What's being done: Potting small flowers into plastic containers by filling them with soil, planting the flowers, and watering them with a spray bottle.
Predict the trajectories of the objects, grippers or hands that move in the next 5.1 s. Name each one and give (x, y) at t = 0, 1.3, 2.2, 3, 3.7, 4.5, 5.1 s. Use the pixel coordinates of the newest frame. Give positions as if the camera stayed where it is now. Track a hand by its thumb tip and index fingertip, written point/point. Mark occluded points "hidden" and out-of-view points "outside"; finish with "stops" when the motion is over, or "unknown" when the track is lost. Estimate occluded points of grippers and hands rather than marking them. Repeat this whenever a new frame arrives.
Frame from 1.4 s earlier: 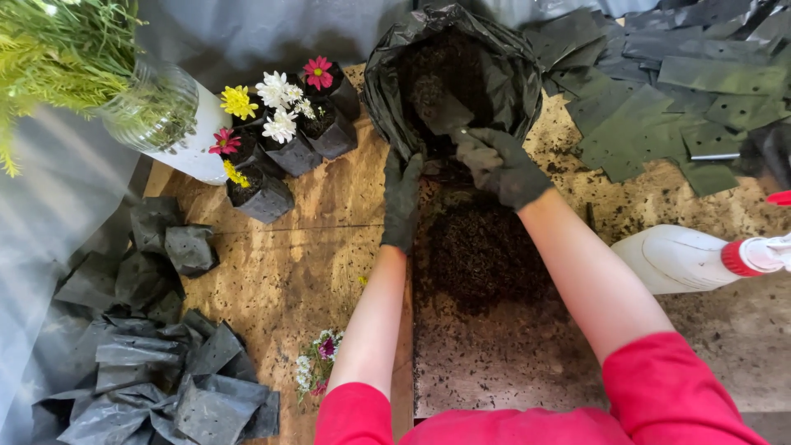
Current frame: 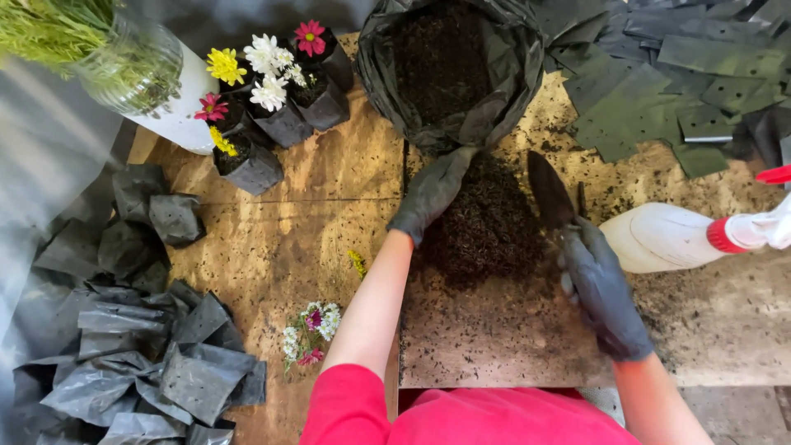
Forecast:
small metal garden trowel: (552, 201) (519, 205) (533, 205) (517, 215) (460, 233) (479, 246) (425, 260)
left hand: (467, 150)/(475, 152) (439, 184)/(446, 165) (452, 178)/(458, 162) (425, 167)/(440, 160) (394, 176)/(431, 161) (383, 171)/(422, 154) (342, 169)/(373, 143)
right hand: (570, 234)/(573, 217) (550, 254)/(544, 228) (554, 246)/(551, 222) (542, 261)/(538, 228) (498, 274)/(489, 244) (517, 306)/(509, 281) (463, 302)/(432, 277)

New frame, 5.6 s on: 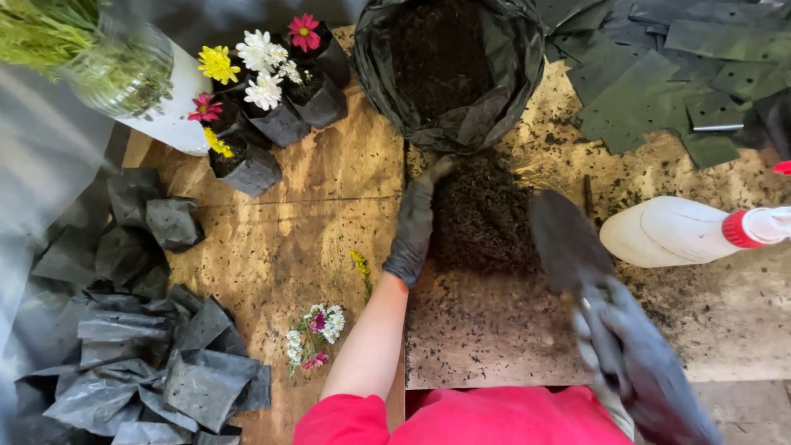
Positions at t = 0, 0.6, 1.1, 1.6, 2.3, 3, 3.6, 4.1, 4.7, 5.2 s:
small metal garden trowel: (571, 251) (530, 230) (544, 218) (529, 258) (519, 218) (471, 238) (558, 193) (513, 211) (468, 245) (474, 291)
left hand: (421, 178)/(448, 163) (428, 180)/(454, 166) (491, 165)/(494, 159) (444, 166)/(473, 164) (417, 176)/(423, 163) (402, 164)/(445, 153) (487, 137)/(484, 143) (383, 182)/(429, 159) (387, 196)/(419, 174) (389, 190)/(417, 169)
right hand: (590, 305)/(579, 287) (559, 294)/(554, 246) (560, 264)/(553, 239) (571, 308)/(575, 256) (554, 264)/(550, 226) (512, 281)/(505, 239) (579, 234)/(576, 212) (549, 259)/(540, 221) (513, 283)/(500, 248) (530, 325)/(506, 294)

